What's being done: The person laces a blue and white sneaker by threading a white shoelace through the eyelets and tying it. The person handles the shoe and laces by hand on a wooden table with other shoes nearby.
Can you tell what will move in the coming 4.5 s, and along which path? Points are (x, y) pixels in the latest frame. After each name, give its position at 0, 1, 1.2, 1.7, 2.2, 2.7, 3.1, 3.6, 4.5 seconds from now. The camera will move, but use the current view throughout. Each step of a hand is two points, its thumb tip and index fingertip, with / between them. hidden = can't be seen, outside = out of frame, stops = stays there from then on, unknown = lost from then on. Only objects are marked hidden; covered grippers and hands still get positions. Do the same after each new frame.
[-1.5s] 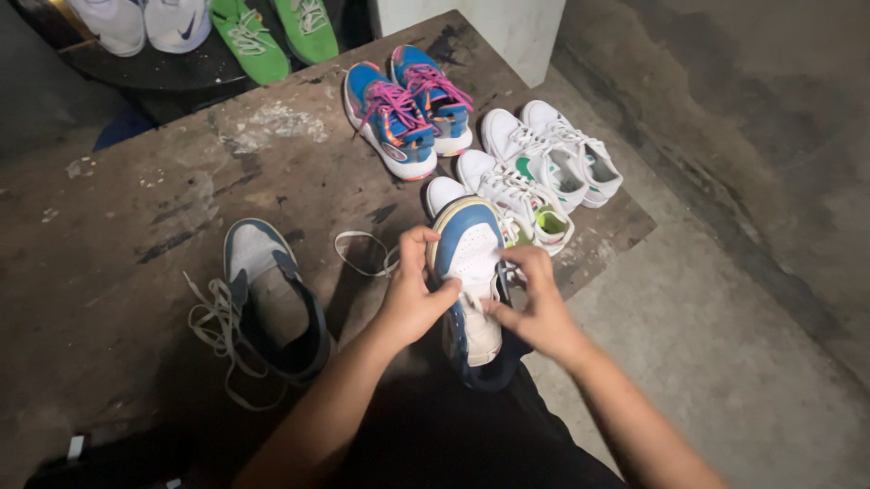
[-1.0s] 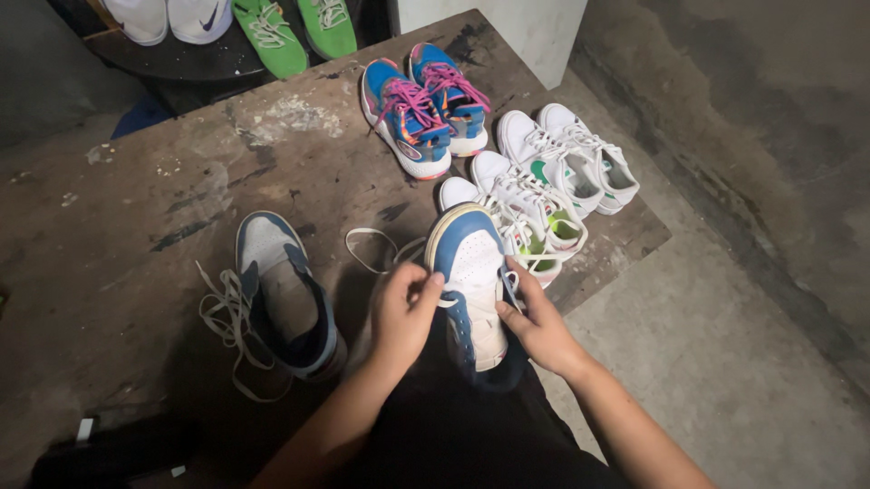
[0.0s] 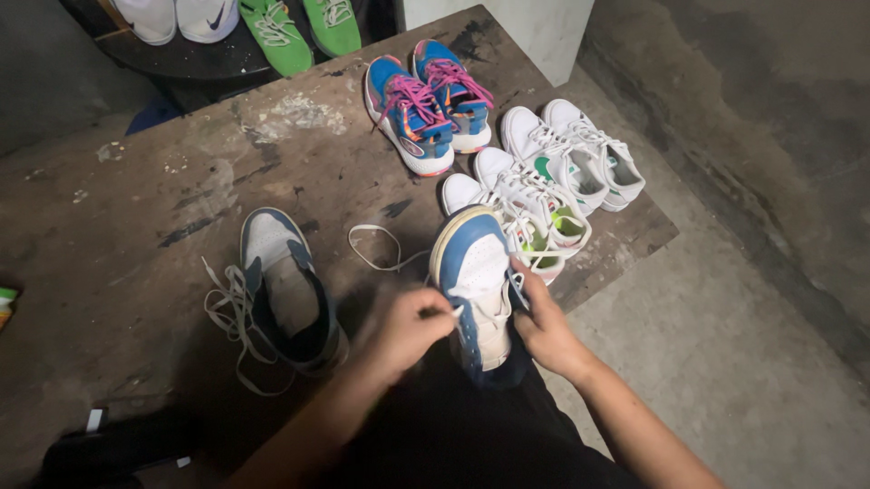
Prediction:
blue and white sneaker: (478, 295) (449, 283) (452, 281) (467, 290) (468, 288) (462, 284) (448, 274) (413, 334) (467, 350)
white shoelace: (455, 311) (453, 258) (473, 252) (479, 264) (489, 262) (500, 250) (558, 207) (367, 292) outside
left hand: (448, 318)/(442, 319) (433, 272)/(389, 225) (432, 274)/(389, 223) (449, 283)/(408, 224) (450, 286)/(408, 226) (442, 277)/(399, 218) (368, 238)/(371, 211) outside unknown
right hand: (520, 318)/(514, 259) (482, 298)/(480, 265) (512, 273)/(506, 266) (500, 273)/(496, 246) (501, 261)/(496, 262) (537, 245)/(531, 244) (751, 173)/(733, 171) unknown

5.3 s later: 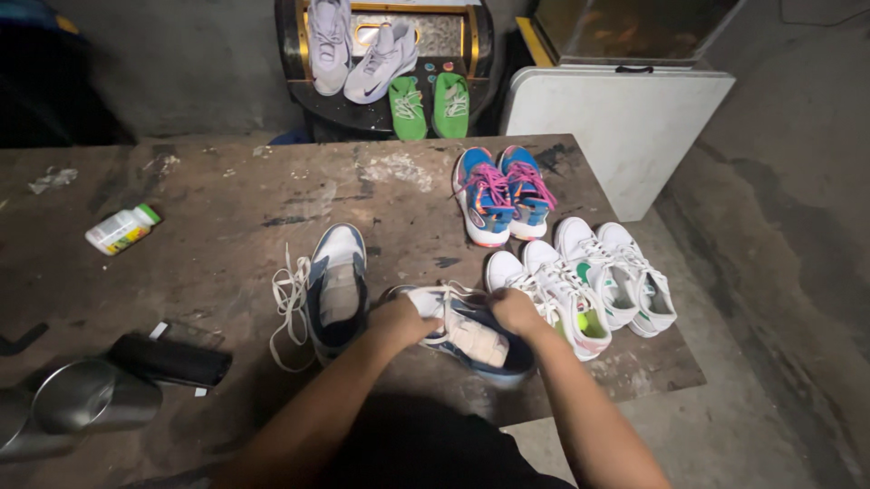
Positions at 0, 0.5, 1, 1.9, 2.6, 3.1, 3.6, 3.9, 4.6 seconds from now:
blue and white sneaker: (465, 337) (466, 339) (473, 343) (464, 290) stops
white shoelace: (447, 297) (433, 238) (406, 292) (475, 303) (466, 305) (587, 102) outside outside outside
left hand: (437, 322)/(410, 307) (364, 143)/(324, 106) (467, 319)/(457, 279) (423, 271)/(423, 257) (438, 164)/(432, 171) outside outside outside outside
right hand: (491, 305)/(490, 305) (496, 322)/(489, 311) (472, 300)/(480, 302) (584, 268)/(573, 260) (603, 176)/(599, 160) outside outside outside outside

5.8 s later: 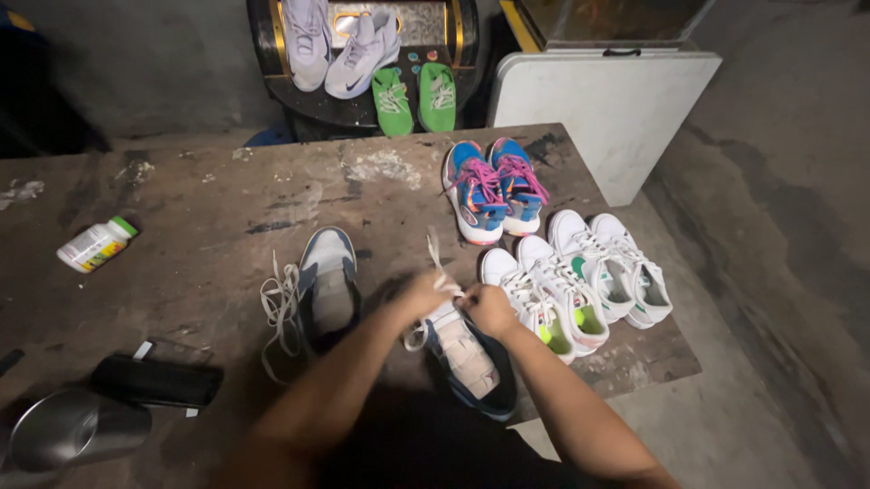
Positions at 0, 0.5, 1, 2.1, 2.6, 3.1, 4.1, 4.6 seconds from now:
blue and white sneaker: (466, 355) (464, 344) (440, 380) (440, 380) (440, 380) (467, 336) (449, 325) (448, 333)
white shoelace: (440, 281) (443, 280) (465, 209) outside outside (418, 171) (401, 279) (467, 116)
left hand: (451, 291)/(448, 282) (437, 290)/(436, 275) (542, 0)/(569, 2) outside outside unknown
right hand: (459, 302)/(464, 301) (474, 288)/(471, 283) (561, 55)/(503, 56) unknown

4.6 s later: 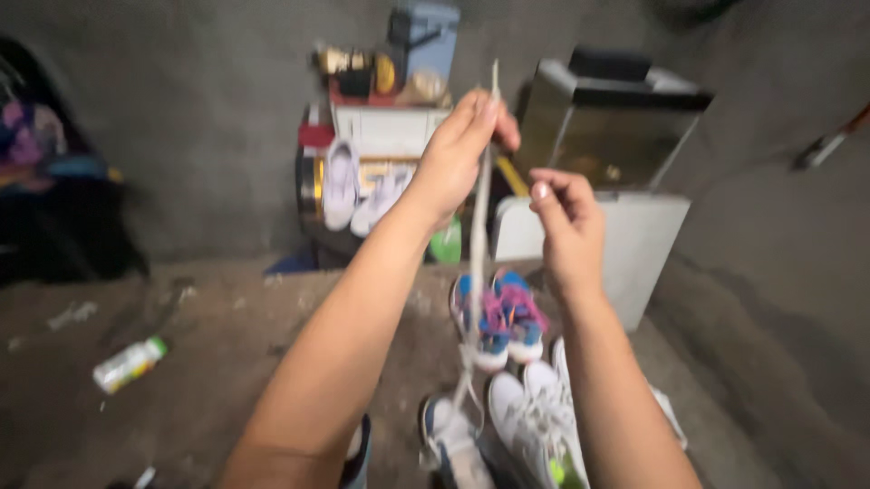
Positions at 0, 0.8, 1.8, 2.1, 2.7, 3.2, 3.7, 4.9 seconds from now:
blue and white sneaker: (457, 452) hidden (479, 442) (478, 427) (496, 417) stops
white shoelace: (477, 258) (567, 132) (447, 382) (458, 417) (467, 322) (531, 177) (513, 197) (477, 359)
left hand: (489, 109)/(501, 134) outside (460, 363)/(456, 366) (463, 405)/(458, 404) (479, 265)/(484, 265) outside outside (440, 375)/(438, 371)
right hand: (537, 190)/(534, 180) outside (479, 408)/(487, 407) (492, 407)/(490, 405) (484, 338)/(493, 312) outside outside (518, 183)/(511, 170)

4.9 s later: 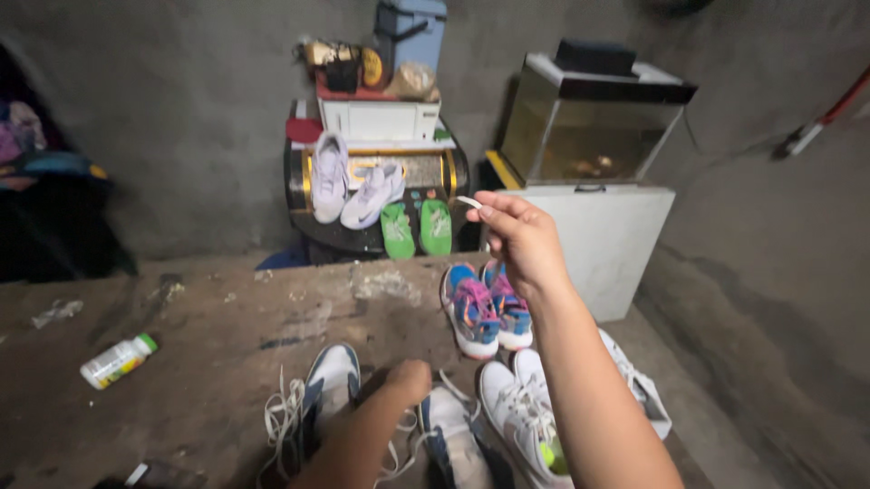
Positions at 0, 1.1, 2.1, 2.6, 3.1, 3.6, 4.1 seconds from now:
blue and white sneaker: (457, 444) (457, 444) (457, 444) (457, 444) (437, 429) (430, 410) (423, 399)
white shoelace: (459, 374) (511, 219) (508, 182) (510, 278) (456, 361) (455, 394) (443, 465)
left hand: (428, 388)/(426, 384) outside outside (483, 331)/(484, 335) (464, 328)/(461, 338) (412, 344)/(417, 351) (387, 483)/(399, 454)
right hand: (484, 212)/(478, 198) (582, 27)/outside outside (532, 104)/(521, 111) (473, 367)/(462, 362) (505, 399)/(505, 397) (537, 398)/(529, 385)

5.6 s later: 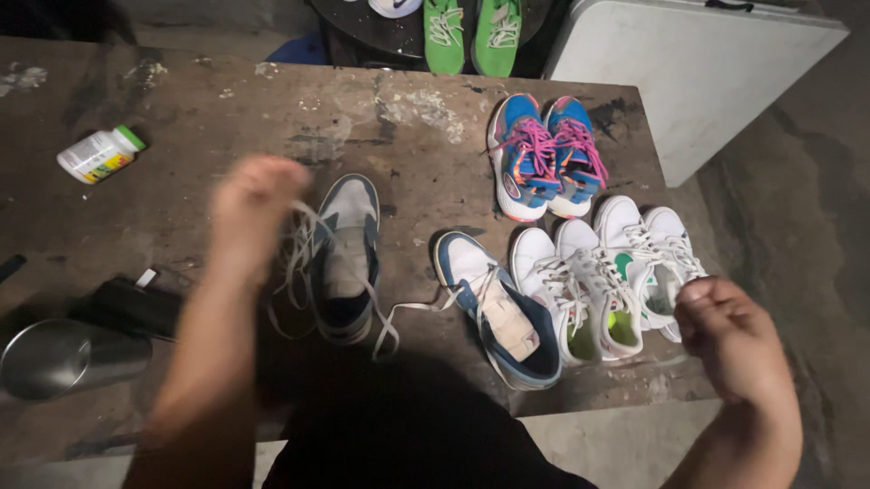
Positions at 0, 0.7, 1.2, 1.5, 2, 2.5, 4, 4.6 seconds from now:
blue and white sneaker: (496, 310) (499, 320) (478, 319) (502, 321) (519, 288) (479, 327) stops
white shoelace: (442, 302) (485, 293) (476, 295) (485, 311) (573, 344) (568, 317) (452, 284) (463, 270)
left hand: (300, 183)/(300, 173) (483, 320)/(481, 295) (447, 311)/(443, 302) (499, 344)/(470, 356) (492, 274)/(481, 292) (449, 301)/(441, 312) (453, 302)/(450, 292) (456, 271)/(453, 264)
right hand: (693, 296)/(687, 302) (552, 337)/(558, 329) (715, 393)/(695, 387) (696, 365)/(675, 366) outside outside (466, 290)/(469, 287) (474, 275)/(473, 266)

